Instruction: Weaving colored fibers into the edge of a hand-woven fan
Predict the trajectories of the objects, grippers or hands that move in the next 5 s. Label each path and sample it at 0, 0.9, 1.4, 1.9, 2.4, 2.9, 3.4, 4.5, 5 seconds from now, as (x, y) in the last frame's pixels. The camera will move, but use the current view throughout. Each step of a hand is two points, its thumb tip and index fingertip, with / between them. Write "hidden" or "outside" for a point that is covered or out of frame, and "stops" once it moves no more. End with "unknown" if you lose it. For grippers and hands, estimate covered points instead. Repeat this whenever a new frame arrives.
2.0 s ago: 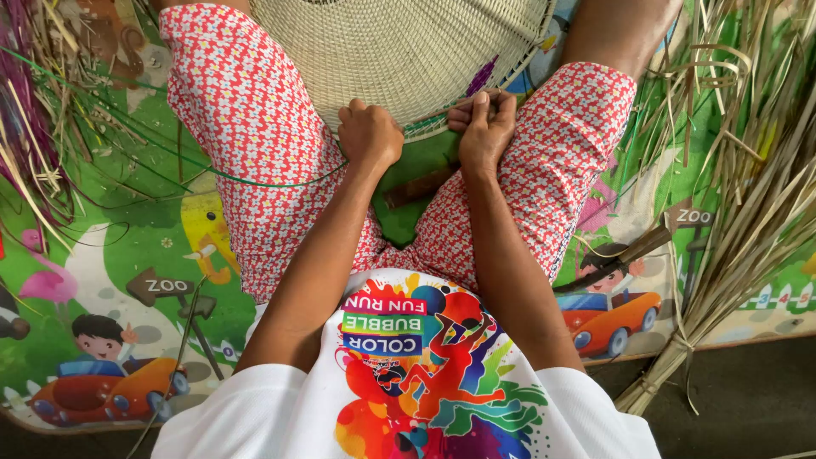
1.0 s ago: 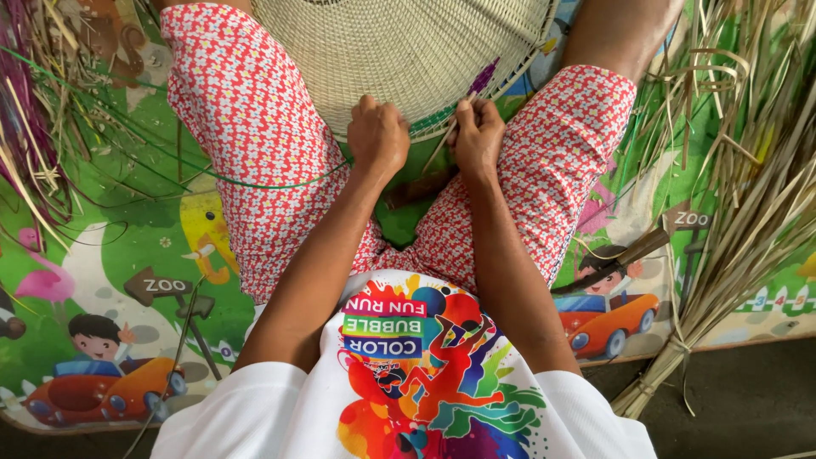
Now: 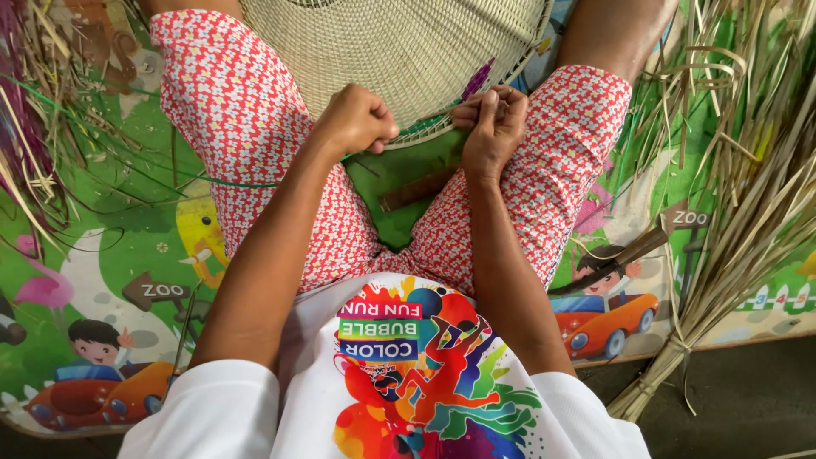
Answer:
thin wooden weaving needle: (453, 113) (444, 112) (444, 115) (449, 113) (451, 114) (461, 112) (469, 110) (466, 109) (442, 118)
left hand: (396, 130)/(391, 137) (398, 141)/(390, 146) (388, 149)/(384, 155) (393, 128)/(399, 133) (397, 121)/(389, 122) (413, 124)/(397, 124) (392, 132)/(385, 133) (396, 134)/(387, 137) (397, 130)/(391, 133)
right hand: (495, 92)/(495, 95) (471, 92)/(467, 93) (479, 88)/(480, 89) (486, 92)/(483, 91) (486, 91)/(483, 94) (496, 92)/(493, 95) (497, 93)/(491, 91) (447, 107)/(449, 107) (428, 121)/(431, 117)

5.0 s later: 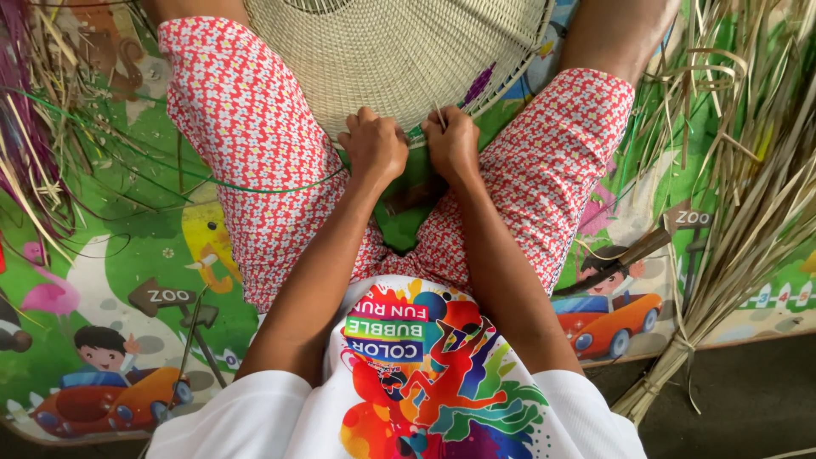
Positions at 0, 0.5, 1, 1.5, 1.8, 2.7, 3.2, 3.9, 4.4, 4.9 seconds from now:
round woven straw fan: (398, 60) (393, 50) (391, 48) (388, 47) (391, 47) (390, 40) (391, 46) stops
long green fiber strand: (235, 186) (249, 188) (309, 166) (311, 163) (333, 157) (332, 148) (384, 147) (520, 69) (564, 49) (577, 50)
thin wooden weaving needle: (441, 120) (463, 102) (486, 83) (511, 62) hidden hidden hidden hidden (465, 106) (465, 104)
left hand: (397, 132)/(391, 136) (411, 143)/(407, 116) (406, 161)/(402, 125) (390, 187)/(389, 150) (394, 189)/(391, 151) stops
right hand: (427, 123)/(431, 119) (481, 90)/(483, 86) (520, 28)/(515, 48) (487, 64)/(489, 72) (453, 93)/(455, 97) (464, 79)/(468, 84) (492, 72)/(492, 81) (477, 82)/(478, 87) (441, 114)/(456, 117) (439, 104)/(454, 104)

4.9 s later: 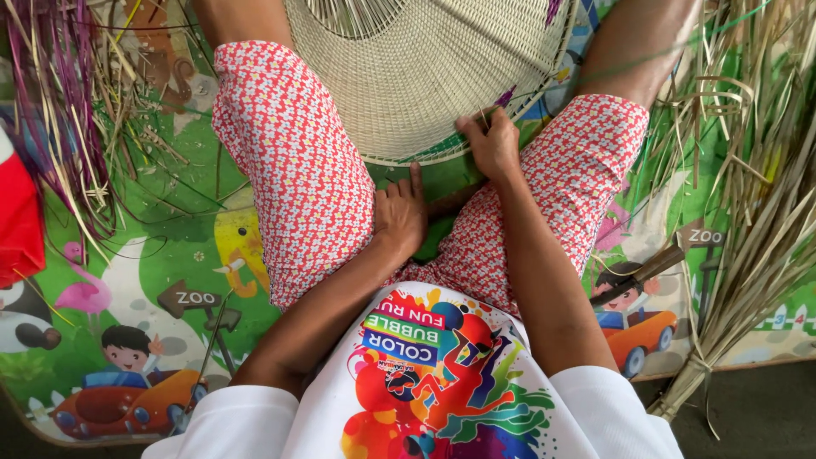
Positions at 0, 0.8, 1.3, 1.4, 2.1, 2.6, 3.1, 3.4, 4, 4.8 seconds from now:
long green fiber strand: (593, 73) (595, 68) (594, 62) (594, 62) (594, 59) (595, 59) (607, 88) stops
thin wooden weaving needle: (485, 121) (481, 122) hidden hidden hidden hidden (512, 133) (515, 131) (509, 132) (496, 143)
small knife with brown wooden handle: (446, 204) (446, 204) (446, 204) (446, 204) (446, 204) (446, 204) (453, 199) (450, 182) (444, 174) (434, 163)
left hand: (419, 204)/(412, 165) (422, 205)/(411, 166) (415, 207)/(411, 165) (416, 207)/(411, 165) (416, 208)/(411, 166) (413, 206)/(411, 165) (426, 209)/(424, 203) (417, 203)/(415, 198) (437, 231)/(432, 189) (438, 173)/(433, 165)
right hand: (461, 121)/(475, 121) (468, 123)/(477, 126) (471, 121)/(477, 123) (472, 121)/(478, 123) (475, 121)/(480, 121) (475, 122)/(480, 123) (486, 122)/(510, 123) (496, 120)/(500, 123) (492, 127)/(489, 132) (463, 137)/(476, 141)

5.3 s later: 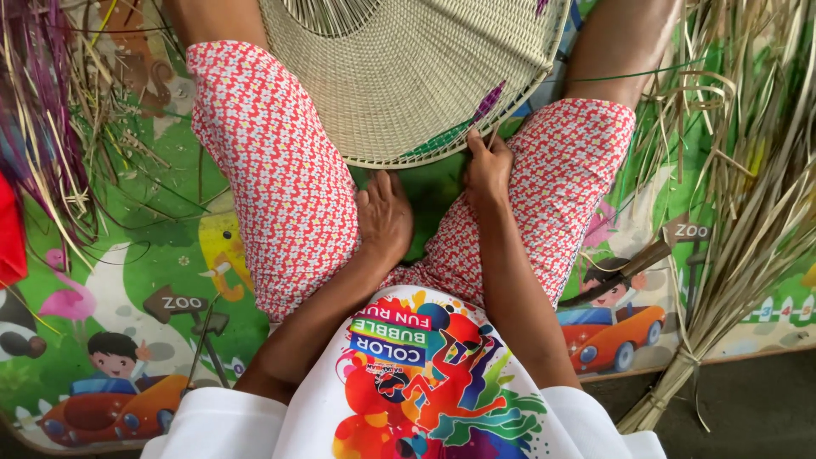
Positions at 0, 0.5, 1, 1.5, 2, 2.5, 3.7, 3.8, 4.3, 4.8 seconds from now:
round woven straw fan: (407, 71) (405, 77) (404, 77) (402, 69) (398, 66) (399, 71) (404, 69) (388, 76) stops
long green fiber strand: (592, 79) (592, 79) (592, 79) (592, 79) (592, 79) (586, 75) (604, 160) (596, 165) (380, 121) (132, 111)
thin wooden weaving needle: (492, 138) (484, 141) (482, 143) hidden hidden hidden (506, 171) (510, 167) (583, 144) (560, 152)
small knife with brown wooden handle: (405, 174) (389, 184) (417, 163) (423, 160) (424, 160) hidden (394, 183) stops
left hand: (395, 200)/(391, 180) (397, 194)/(397, 186) (416, 173)/(414, 163) (424, 149)/(417, 148) (423, 149)/(415, 150) (413, 141)/(412, 149) (424, 146)/(428, 149) (437, 128)/(441, 121) (161, 100)/(148, 108) outside/(35, 62)
right hand: (471, 132)/(469, 140) (456, 143)/(461, 144) (458, 145)/(473, 145) (458, 152)/(468, 152) (461, 152)/(474, 151) (481, 120)/(484, 118) (501, 169)/(508, 175) (504, 162)/(511, 170) (580, 142)/(592, 150) (533, 154)/(540, 156)

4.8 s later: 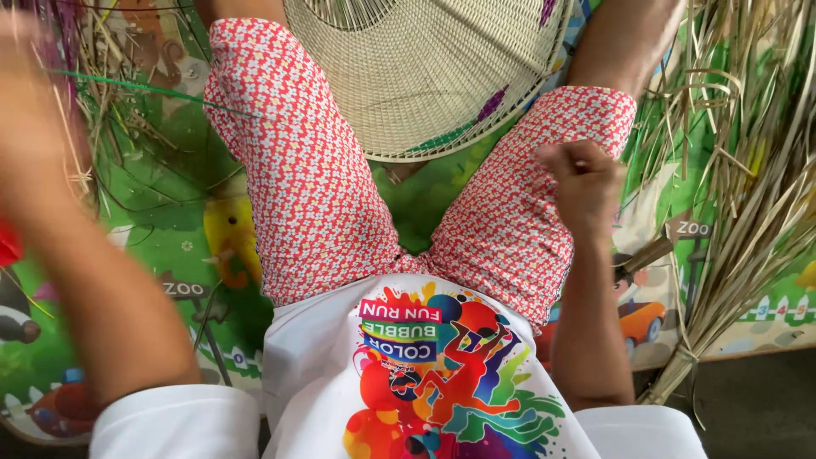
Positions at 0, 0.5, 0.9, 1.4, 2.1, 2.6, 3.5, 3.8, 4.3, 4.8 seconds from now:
round woven straw fan: (418, 69) (418, 69) (418, 69) (418, 69) (418, 69) (418, 69) (418, 69) (418, 69) (412, 42) (413, 49)
long green fiber strand: (147, 88) (277, 175) (278, 167) (278, 183) (261, 212) (249, 219) (238, 211) (240, 203) stops
thin wooden weaving needle: (567, 148) (546, 155) (551, 162) (524, 209) (503, 216) (451, 172) (432, 178) (508, 145) (490, 121) (480, 116)
small knife with brown wooden handle: (400, 172) (398, 169) (427, 178) (433, 207) stops
left hand: (4, 41)/(48, 35) (403, 189)/(392, 176) (406, 185)/(405, 184) (396, 152)/(396, 157) (442, 130)/(442, 135) (433, 261)/(421, 258) (402, 191)/(399, 190) (383, 167)/(380, 175) (415, 140)/(404, 136) (418, 141)/(408, 142)
right hand: (541, 149)/(548, 150) (550, 145)/(549, 160) (558, 150)/(552, 165) (524, 192)/(527, 198) (518, 196)/(505, 199) (454, 163)/(456, 172) (408, 182)/(411, 191) (535, 123)/(504, 135) (501, 108)/(513, 106) (493, 95)/(496, 97)

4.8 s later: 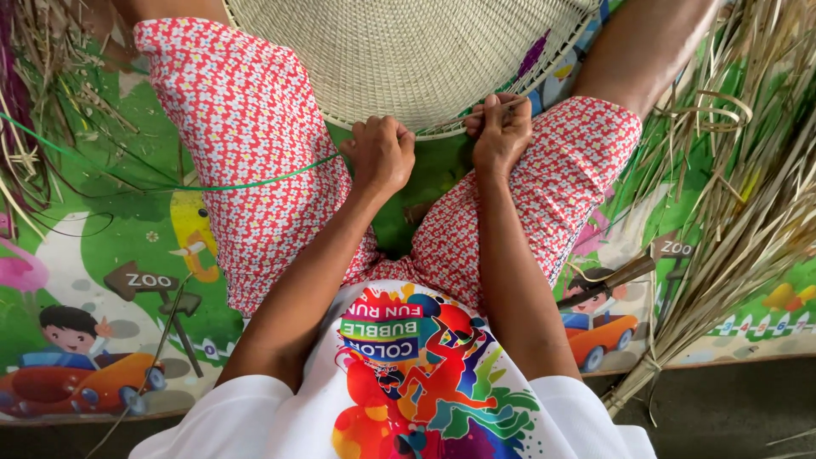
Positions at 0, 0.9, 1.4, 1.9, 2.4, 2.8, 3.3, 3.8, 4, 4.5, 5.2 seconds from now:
round woven straw fan: (408, 54) (412, 53) (418, 55) (422, 57) (424, 57) (425, 55) (424, 56) stops
long green fiber strand: (210, 189) (211, 190) (213, 188) (216, 186) (216, 183) (215, 182) (218, 176) (217, 174) (216, 175) (219, 174) (222, 174)
thin wooden weaving needle: (478, 115) (481, 105) (481, 108) (485, 111) (495, 112) (502, 108) (508, 107) (489, 106) stops
left hand: (409, 137)/(398, 137) (412, 134)/(401, 136) (411, 133)/(402, 135) (412, 133)/(408, 142) (413, 135)/(397, 136) (410, 132)/(412, 135) (454, 119)/(452, 114) (429, 130)/(422, 133) (428, 127)/(422, 133) (424, 124)/(418, 129) (423, 125)/(413, 121)
right hand: (494, 94)/(497, 96) (483, 90)/(488, 90) (486, 93)/(490, 92) (495, 94)/(496, 98) (514, 92)/(513, 98) (517, 91)/(515, 95) (529, 89)/(525, 93) (506, 85)/(501, 91) (502, 85)/(497, 94) (493, 92)/(497, 88) (495, 92)/(499, 90)

